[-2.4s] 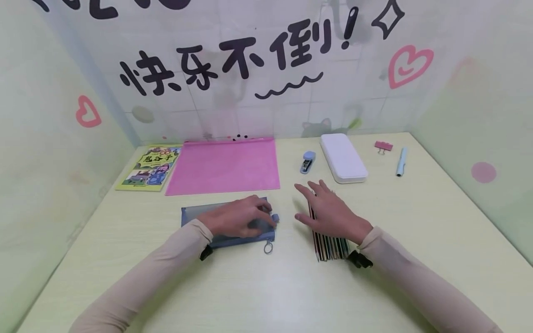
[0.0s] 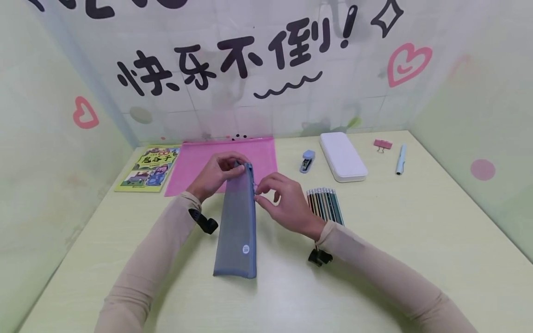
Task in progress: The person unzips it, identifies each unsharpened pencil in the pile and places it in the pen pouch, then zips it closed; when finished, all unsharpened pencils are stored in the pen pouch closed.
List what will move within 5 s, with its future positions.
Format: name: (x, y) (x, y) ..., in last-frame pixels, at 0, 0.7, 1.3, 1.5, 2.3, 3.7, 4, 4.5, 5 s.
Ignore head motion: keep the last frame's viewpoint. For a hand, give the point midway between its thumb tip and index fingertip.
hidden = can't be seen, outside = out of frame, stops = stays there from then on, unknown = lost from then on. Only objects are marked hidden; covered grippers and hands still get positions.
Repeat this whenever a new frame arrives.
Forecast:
blue mesh pen pouch: (237, 222) (241, 205) (240, 202) (243, 202) (258, 203) (240, 214) (239, 214) stops
black unsharpened pencil: hidden hidden hidden hidden hidden (314, 232) (314, 228) (313, 227) (306, 214)
left hand: (248, 165) (238, 151) (235, 148) (238, 150) (253, 177) (251, 192) (250, 192) (248, 193) (244, 191)
right hand: (256, 196) (258, 227) (264, 244) (265, 242) (268, 241) (315, 216) (312, 217) (311, 221) (302, 210)

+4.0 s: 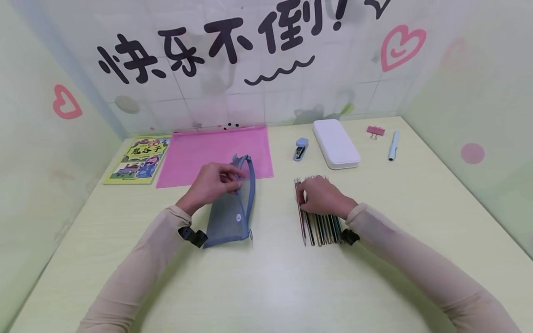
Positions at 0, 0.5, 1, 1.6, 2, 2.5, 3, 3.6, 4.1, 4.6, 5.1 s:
blue mesh pen pouch: (232, 205) (230, 206) (227, 205) (239, 200) (244, 198) (243, 198) (243, 200) (240, 200) stops
black unsharpened pencil: (307, 217) (306, 216) (300, 204) (266, 175) (257, 172) (254, 180) hidden hidden hidden hidden hidden
right hand: (305, 207) (305, 210) (295, 199) (264, 169) (255, 169) (253, 178) (255, 180) (302, 196) (310, 205) (305, 209) (304, 206)

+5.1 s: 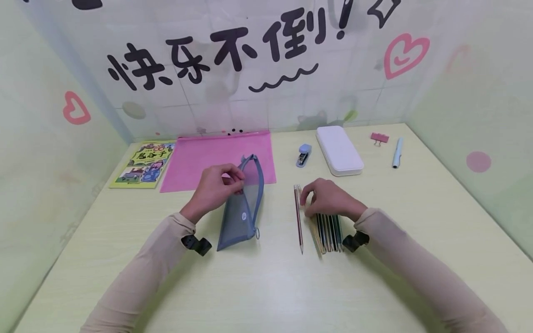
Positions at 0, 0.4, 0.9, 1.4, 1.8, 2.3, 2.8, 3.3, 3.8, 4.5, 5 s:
yellow unsharpened pencil: (311, 219) (299, 209) (271, 193) (261, 187) (258, 191) hidden hidden hidden hidden hidden hidden
black unsharpened pencil: hidden (320, 220) (320, 220) (320, 220) (320, 220) (320, 220) (319, 218) (310, 220) (309, 214) (268, 183) (256, 191)
right hand: (307, 212) (295, 198) (271, 183) (259, 184) (257, 190) (294, 188) (315, 208) (307, 213) (304, 204) (268, 171) (254, 189)

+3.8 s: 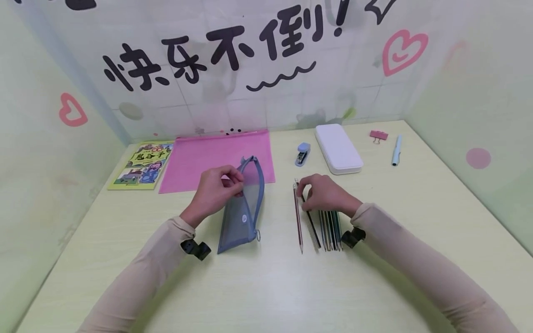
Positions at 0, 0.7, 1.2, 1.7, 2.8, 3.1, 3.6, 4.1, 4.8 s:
black unsharpened pencil: (307, 214) (266, 183) (254, 192) hidden hidden hidden hidden hidden hidden
yellow unsharpened pencil: hidden hidden hidden hidden (319, 217) (318, 218) (314, 212) (277, 188) (260, 189)
right hand: (303, 204) (266, 171) (252, 189) (287, 195) (317, 212) (318, 213) (312, 203) (276, 179) (257, 191)

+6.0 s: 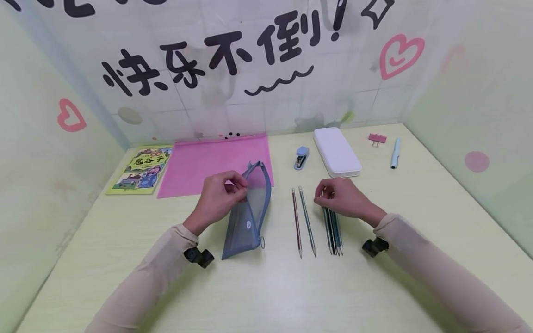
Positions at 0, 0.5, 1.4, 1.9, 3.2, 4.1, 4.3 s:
black unsharpened pencil: (330, 222) (330, 222) (322, 220) (323, 217) (261, 190) hidden hidden
teal sharpened pencil: (326, 222) (324, 220) (315, 218) stops
right hand: (318, 201) (326, 214) (321, 216) (320, 210) (259, 187) (269, 208) (270, 230)

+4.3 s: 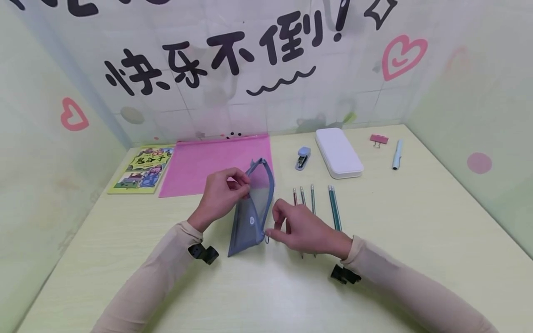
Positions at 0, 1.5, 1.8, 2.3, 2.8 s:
blue mesh pen pouch: (252, 209) (252, 197) (251, 205) (240, 220) (233, 215)
left hand: (251, 186) (252, 238) (247, 252) (219, 265) (189, 248)
right hand: (271, 231) (259, 234) (257, 228) (274, 190) (283, 205)

